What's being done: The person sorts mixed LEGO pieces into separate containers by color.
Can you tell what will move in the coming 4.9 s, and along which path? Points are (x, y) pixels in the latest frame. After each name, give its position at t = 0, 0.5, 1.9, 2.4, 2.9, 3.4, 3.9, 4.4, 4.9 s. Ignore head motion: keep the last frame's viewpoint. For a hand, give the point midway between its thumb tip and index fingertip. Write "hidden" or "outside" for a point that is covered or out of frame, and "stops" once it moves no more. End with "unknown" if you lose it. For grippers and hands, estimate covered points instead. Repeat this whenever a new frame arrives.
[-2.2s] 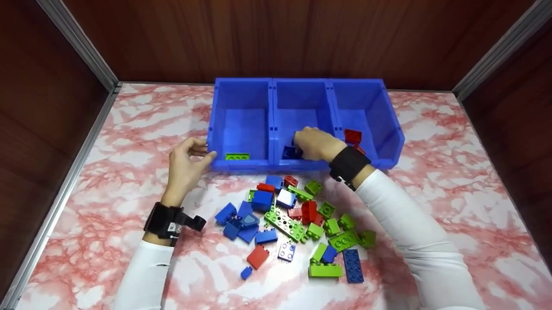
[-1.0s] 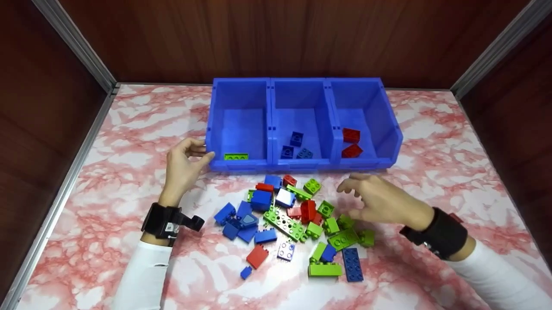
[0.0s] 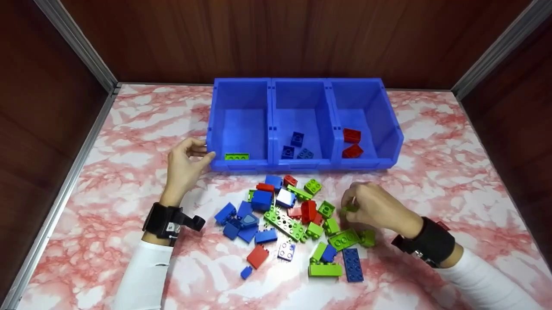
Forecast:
small green brick: (349, 209) (340, 187) hidden hidden (235, 152) stops
right hand: (350, 210) (342, 187) (236, 148) (231, 149) (238, 140) (299, 163) (352, 207) (370, 236) (373, 227)

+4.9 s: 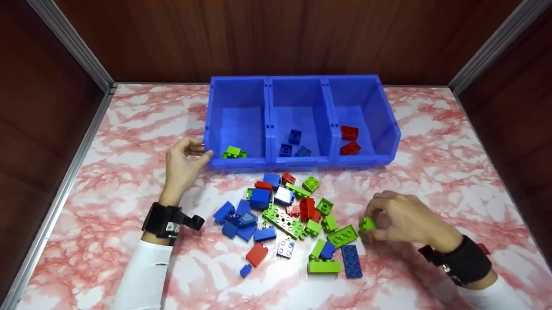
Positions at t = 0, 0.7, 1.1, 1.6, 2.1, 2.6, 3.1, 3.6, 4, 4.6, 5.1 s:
small green brick: (367, 225) (366, 201) (365, 202) (359, 195) (311, 161) (256, 132) hidden hidden hidden (254, 153) (254, 153)
right hand: (371, 223) (369, 199) (361, 206) (355, 200) (309, 166) (252, 140) (247, 140) (246, 142) (244, 141) (265, 153) (314, 183)

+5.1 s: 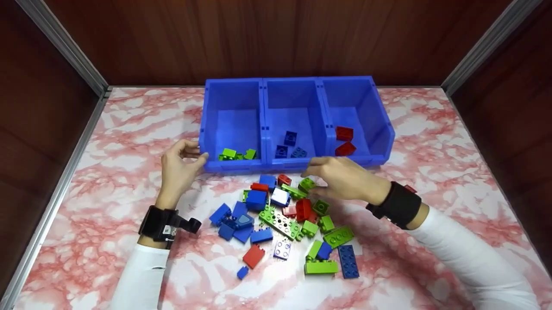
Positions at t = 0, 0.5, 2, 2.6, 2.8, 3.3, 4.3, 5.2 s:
small green brick: (306, 185) (305, 186) (242, 135) (238, 137) (237, 138) stops
small green brick: (321, 207) (321, 207) (321, 207) (321, 207) (321, 207) (321, 207) (321, 207) (331, 190)
right hand: (310, 184) (308, 188) (244, 138) (245, 146) (244, 147) (240, 150) (320, 199) (336, 192)

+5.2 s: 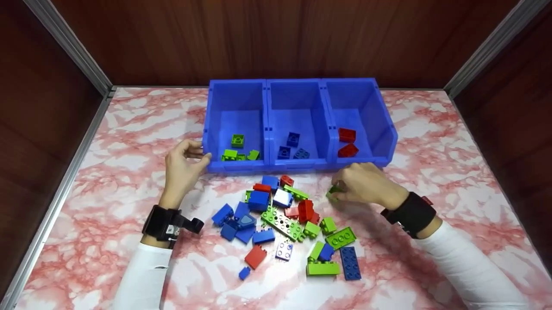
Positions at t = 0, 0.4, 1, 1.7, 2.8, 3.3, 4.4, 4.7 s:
small green brick: (334, 191) (336, 188) (333, 187) (266, 153) hidden hidden (252, 143) (252, 143)
right hand: (339, 193) (330, 190) (331, 191) (262, 155) (241, 144) (242, 151) (327, 215) (330, 226)

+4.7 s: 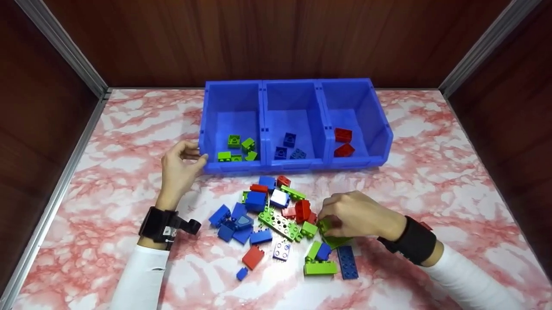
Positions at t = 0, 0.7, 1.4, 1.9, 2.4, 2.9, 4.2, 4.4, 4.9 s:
small green brick: (324, 225) (334, 198) (335, 201) (330, 193) (294, 175) (250, 145) (243, 152) stops
right hand: (327, 225) (337, 202) (334, 205) (328, 198) (293, 179) (246, 151) (241, 157) (262, 167) (321, 207)

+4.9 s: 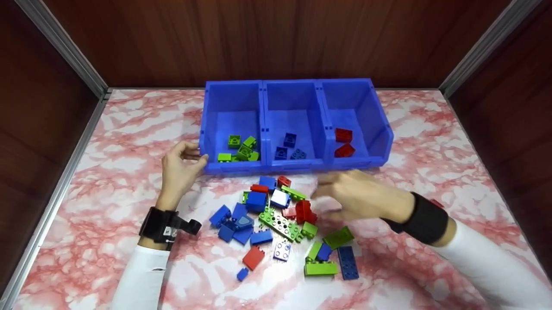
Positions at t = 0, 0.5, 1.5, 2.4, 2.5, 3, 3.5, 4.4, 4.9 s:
green 2x4 brick: (338, 237) (335, 235) (326, 204) (243, 145) (238, 141) hidden hidden (245, 154) (245, 154)
right hand: (321, 207) (332, 239) (322, 206) (239, 148) (235, 145) (236, 149) (240, 153) (277, 161) (292, 179)

